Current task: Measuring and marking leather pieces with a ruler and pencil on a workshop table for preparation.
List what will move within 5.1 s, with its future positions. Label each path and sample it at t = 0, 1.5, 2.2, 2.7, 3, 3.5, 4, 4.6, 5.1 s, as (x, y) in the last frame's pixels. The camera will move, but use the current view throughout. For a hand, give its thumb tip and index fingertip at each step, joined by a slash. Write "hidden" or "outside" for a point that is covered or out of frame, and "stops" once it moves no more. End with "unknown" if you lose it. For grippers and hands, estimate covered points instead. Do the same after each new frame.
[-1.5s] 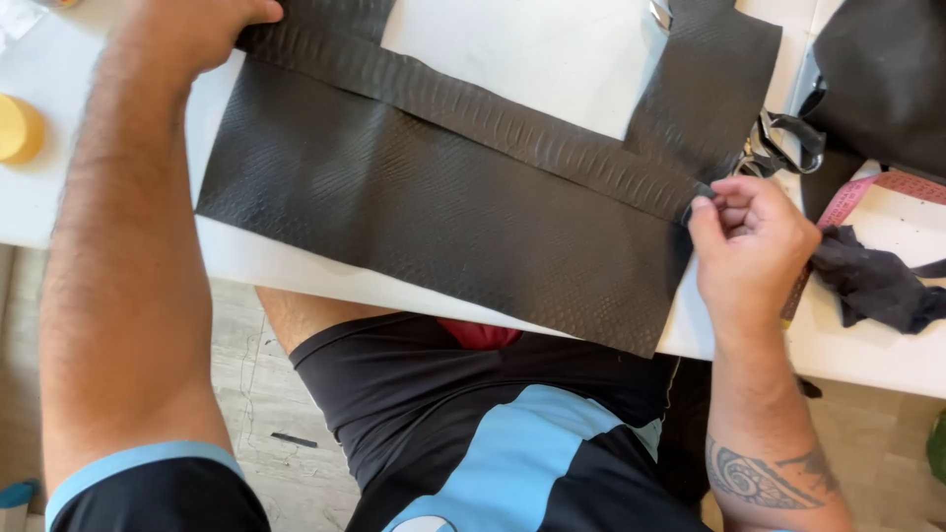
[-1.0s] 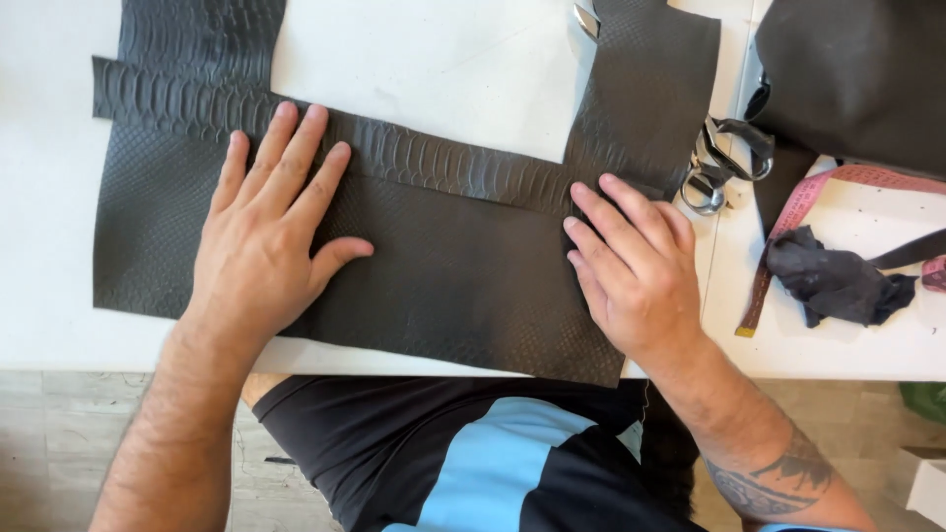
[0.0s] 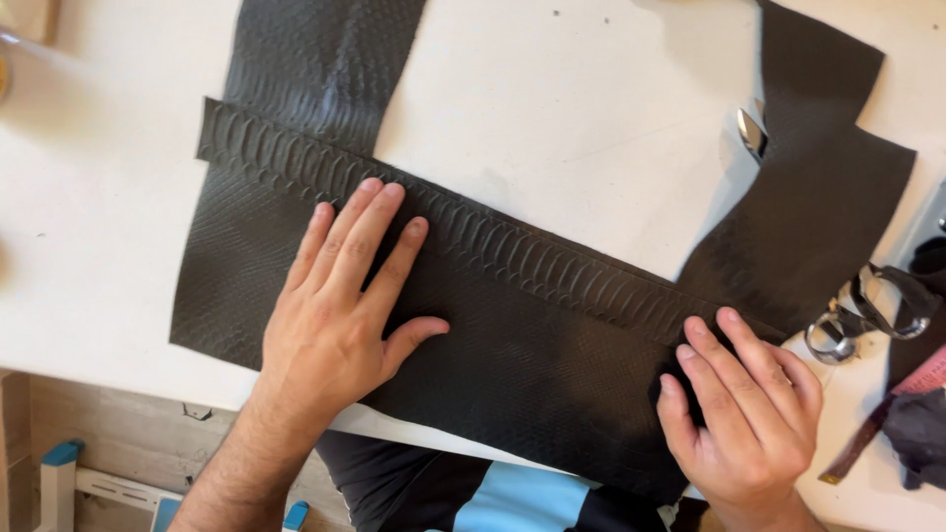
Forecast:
large black leather sheet with cutout: (495, 332) (495, 332) (467, 321) (380, 287) (392, 289) stops
long black leather strip: (488, 241) (497, 241) (471, 241) (412, 234) (410, 219) stops
black pen: hidden hidden hidden (827, 338) (830, 342) (864, 410) (873, 523) (628, 526) (614, 526)
left hand: (453, 324)/(421, 222) (457, 327)/(434, 223) (422, 321)/(419, 226) (335, 294)/(349, 200) (430, 369)/(412, 299) (571, 455)/(581, 392) (273, 153)/(206, 88) (230, 72)/(157, 13) (233, 87)/(159, 29)
right hand: (675, 371)/(677, 357) (676, 373)/(685, 354) (624, 420)/(655, 383) (817, 434)/(858, 426) (851, 369)/(872, 366) (914, 454)/(905, 418) (784, 504)/(813, 516) (621, 499)/(661, 509) (609, 494)/(651, 504)

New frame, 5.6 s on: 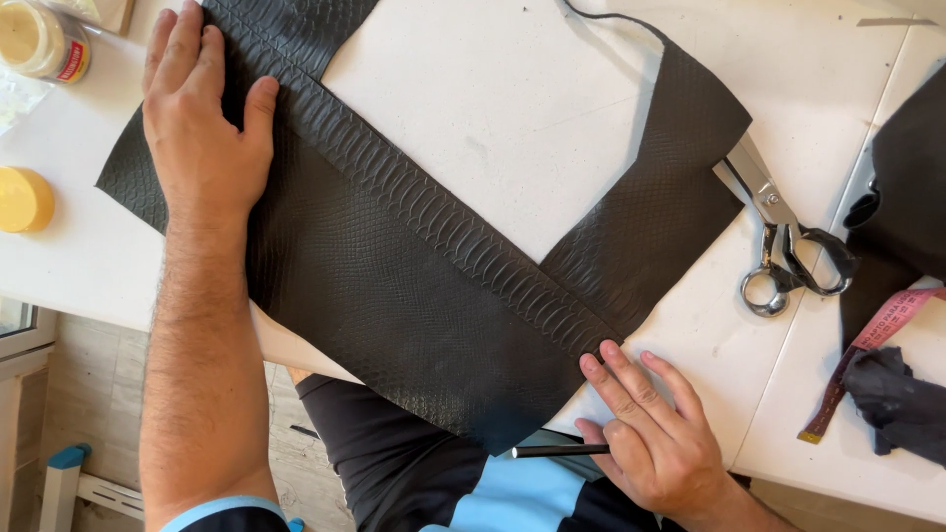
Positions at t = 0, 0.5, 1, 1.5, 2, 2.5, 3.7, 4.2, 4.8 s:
large black leather sheet with cutout: (384, 251) (384, 251) (384, 251) (384, 251) (360, 264) (281, 354) (526, 132) (394, 219) (394, 219)
long black leather strip: (406, 189) (406, 189) (406, 189) (420, 189) (530, 293) (702, 368) (835, 302) (796, 301) (741, 300)
black pen: (573, 449) (577, 448) (583, 445) (619, 430) outside outside outside hidden hidden
left hand: (268, 78)/(213, 27) (320, 100)/(212, 23) (322, 102)/(214, 24) (427, 434)/(410, 339) (444, 451)/(455, 426) (426, 502)/outside unknown
right hand: (575, 428)/(614, 442) (579, 423)/(617, 441) (583, 427)/(622, 446) (609, 400)/(631, 432) (830, 443)/(853, 500) outside outside unknown

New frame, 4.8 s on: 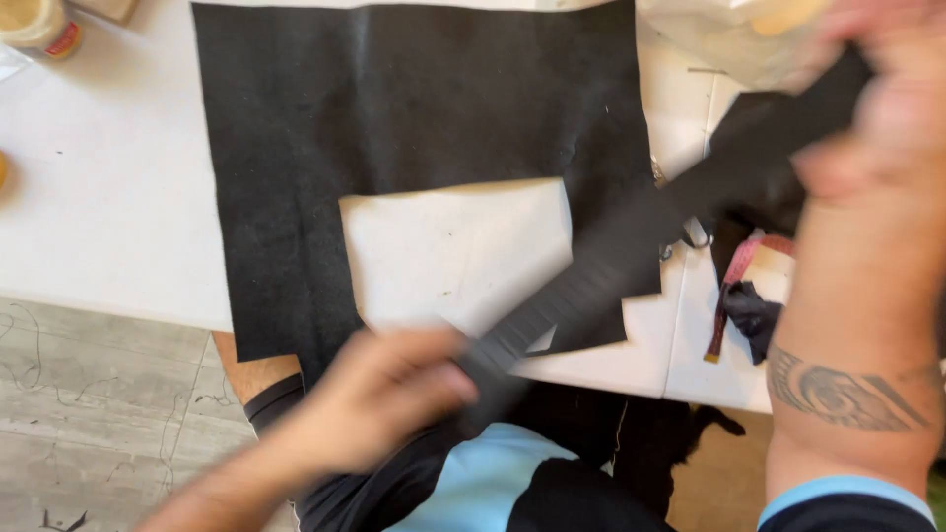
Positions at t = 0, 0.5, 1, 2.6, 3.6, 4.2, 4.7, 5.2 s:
large black leather sheet with cutout: (436, 118) (445, 126) (413, 130) (405, 121) stops
long black leather strip: (650, 229) (347, 77) (308, 85) (457, 210) (414, 172) (363, 177) (421, 173) (425, 176)
black pen: hidden (662, 152) (551, 209) (686, 117) (595, 114) (617, 128) (639, 126) (644, 134)
left hand: (462, 375)/(465, 374) (251, 169)/(249, 157) (216, 176)/(213, 174) (459, 199)/(470, 187) (269, 161)/(274, 145) (203, 161)/(209, 138) (154, 161)/(150, 132) (158, 156)/(148, 134)
right hand: (816, 9)/(873, 1) (663, 179)/(675, 179) (559, 206)/(576, 221) (620, 211)/(622, 200) (583, 175)/(627, 161) (591, 183)/(639, 182) (600, 173)/(617, 157) (601, 178)/(634, 178)

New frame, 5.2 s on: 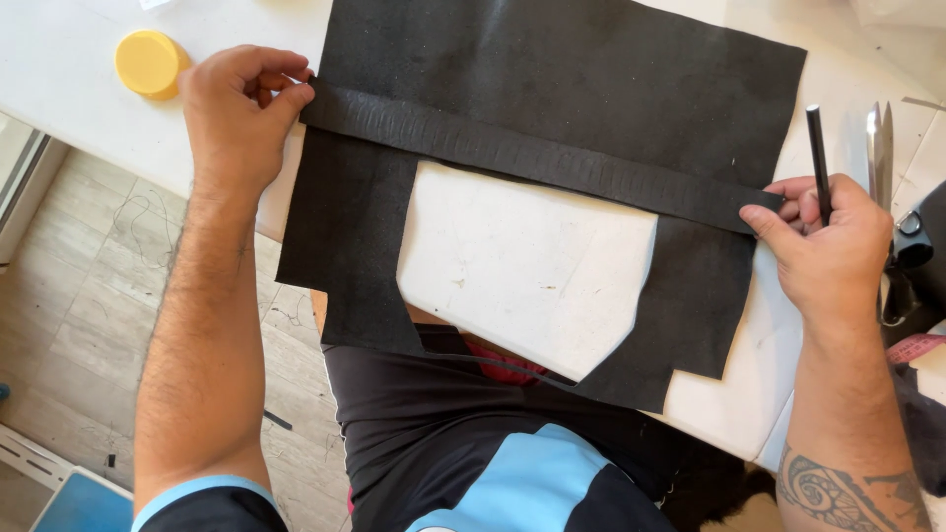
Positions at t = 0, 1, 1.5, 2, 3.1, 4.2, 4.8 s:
long black leather strip: (540, 158) (505, 158) (504, 156) (508, 158) (714, 209) (713, 222) (731, 222)
black pen: (819, 167) (807, 203) (791, 206) (791, 204) (844, 215) (823, 222) (887, 232)
left hand: (308, 89)/(306, 66) (500, 177)/(519, 136) (565, 197)/(600, 150) (605, 201)/(622, 188) (673, 203)/(693, 198) (657, 203)/(680, 198) (681, 196)/(671, 205)
right hand: (746, 205)/(789, 214) (777, 234)/(807, 244) (747, 237)/(806, 253) (745, 235)/(809, 251) (785, 227)/(805, 216) (755, 233)/(777, 224) (840, 241)/(822, 236)

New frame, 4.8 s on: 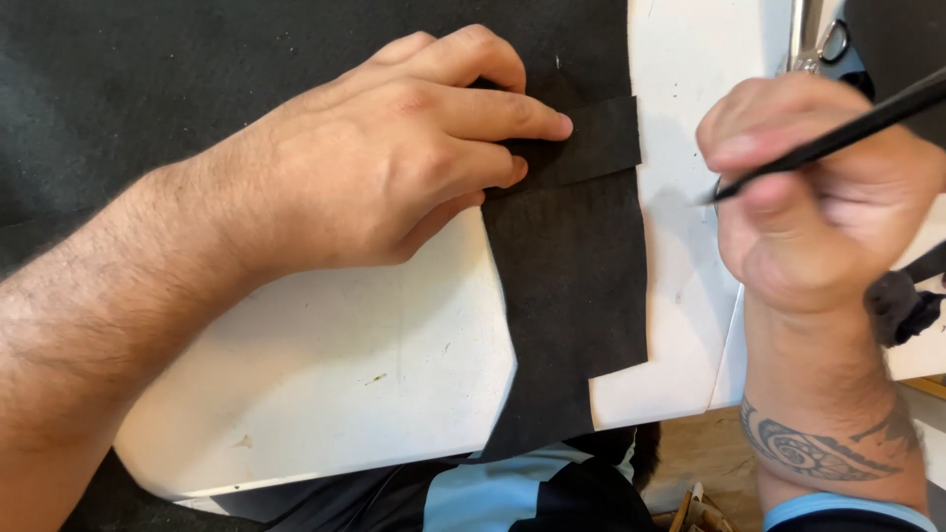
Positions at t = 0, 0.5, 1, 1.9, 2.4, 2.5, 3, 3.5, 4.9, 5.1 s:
black pen: (835, 139) (677, 209) (654, 218) (636, 241) (754, 149) (789, 141) (848, 124) (840, 115) (706, 192) (674, 205)
left hand: (498, 175)/(492, 188) (488, 174)/(490, 192) (485, 169)/(503, 189) (477, 171)/(501, 187) (498, 169)/(530, 181) (518, 165)/(528, 176) (615, 155)/(583, 156) (604, 155)/(629, 157) (553, 176)/(590, 178) (562, 173)/(585, 181)
right hand: (761, 182)/(729, 158) (562, 205)/(569, 191) (540, 206)/(546, 193) (529, 226)/(537, 221) (661, 161)/(703, 137) (709, 142)/(729, 128) (791, 117)/(778, 107) (810, 81)/(759, 113) (655, 180)/(645, 172) (627, 196)/(623, 188)

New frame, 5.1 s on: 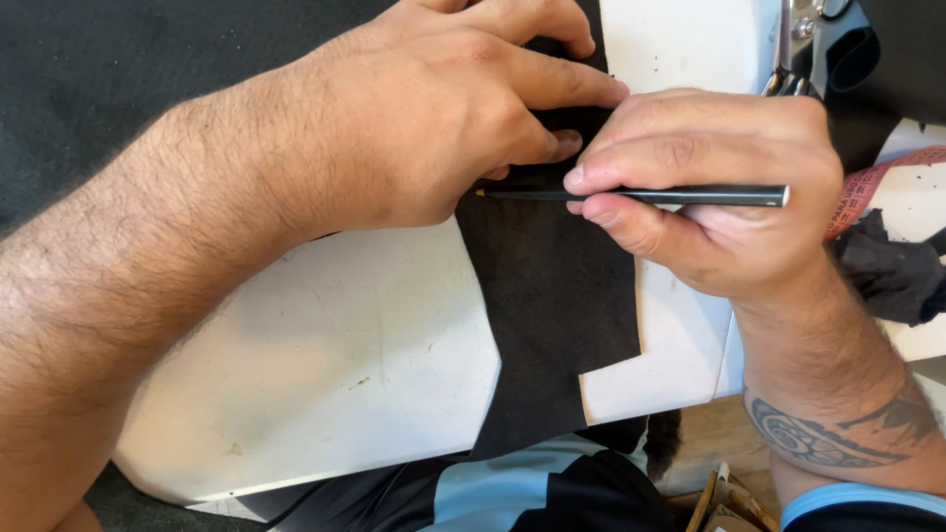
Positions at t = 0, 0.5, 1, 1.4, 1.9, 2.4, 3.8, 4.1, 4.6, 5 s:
long black leather strip: (588, 124) (588, 124) (588, 124) (588, 124) (172, 213) (72, 240) outside stops
black pen: (636, 195) (619, 201) (769, 95) (728, 88) (195, 184) outside (12, 296) outside outside outside
left hand: (526, 165)/(554, 171) (523, 161)/(538, 165) (547, 146)/(543, 157) (28, 151)/(33, 100) outside (26, 353)/outside outside outside outside outside
right hand: (584, 189)/(583, 178) (580, 194)/(581, 174) (737, 96)/(687, 90) (677, 88)/(644, 96) (206, 299)/(191, 284) (0, 323)/outside (4, 321)/(58, 342) outside/(45, 352) outside outside

